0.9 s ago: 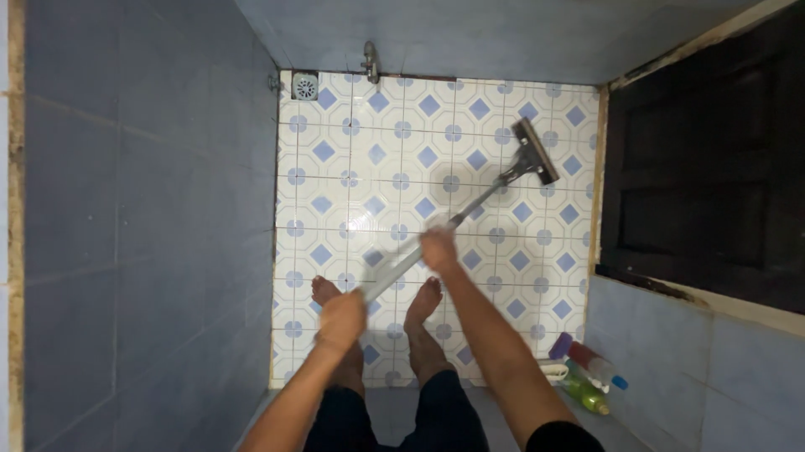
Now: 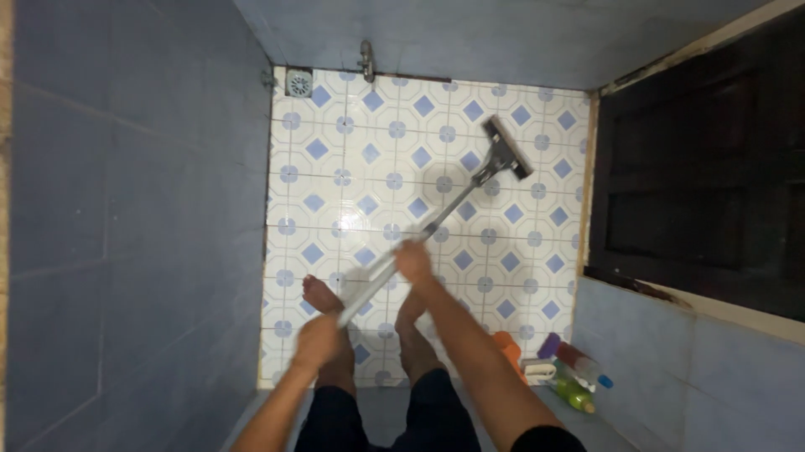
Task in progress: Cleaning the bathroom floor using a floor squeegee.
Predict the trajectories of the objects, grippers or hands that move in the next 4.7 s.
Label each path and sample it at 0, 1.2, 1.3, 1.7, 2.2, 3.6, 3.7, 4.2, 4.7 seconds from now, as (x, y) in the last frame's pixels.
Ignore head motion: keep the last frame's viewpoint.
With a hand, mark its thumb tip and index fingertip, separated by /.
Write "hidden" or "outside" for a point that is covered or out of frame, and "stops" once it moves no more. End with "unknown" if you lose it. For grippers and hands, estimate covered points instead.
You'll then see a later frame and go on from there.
long-handled gray floor squeegee: (434, 227) (377, 260) (389, 251) (470, 222) (432, 235) (454, 221) (431, 234) (380, 263) (462, 218)
left hand: (339, 328)/(336, 326) (228, 408)/(226, 395) (253, 390)/(249, 377) (393, 320)/(386, 314) (337, 343)/(325, 333) (363, 317)/(363, 305) (328, 346)/(326, 334) (233, 415)/(227, 407) (390, 327)/(381, 321)
right hand: (393, 252)/(392, 250) (313, 322)/(314, 311) (328, 306)/(330, 305) (437, 245)/(434, 239) (392, 273)/(387, 267) (419, 248)/(417, 245) (388, 272)/(384, 260) (323, 321)/(314, 304) (432, 257)/(431, 241)

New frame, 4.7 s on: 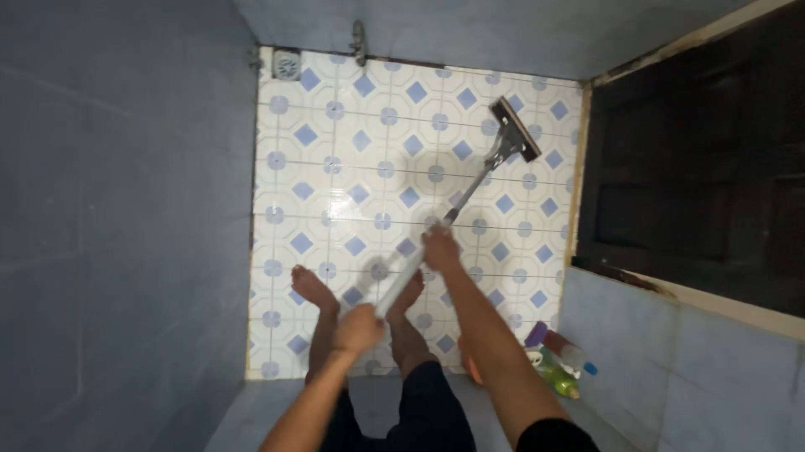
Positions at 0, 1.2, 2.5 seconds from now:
long-handled gray floor squeegee: (455, 211) (384, 247) (382, 251)
left hand: (382, 322)/(373, 316) (262, 385)/(254, 381) (252, 405)/(242, 402)
right hand: (425, 250)/(424, 234) (339, 304)/(335, 298) (321, 311)/(311, 290)

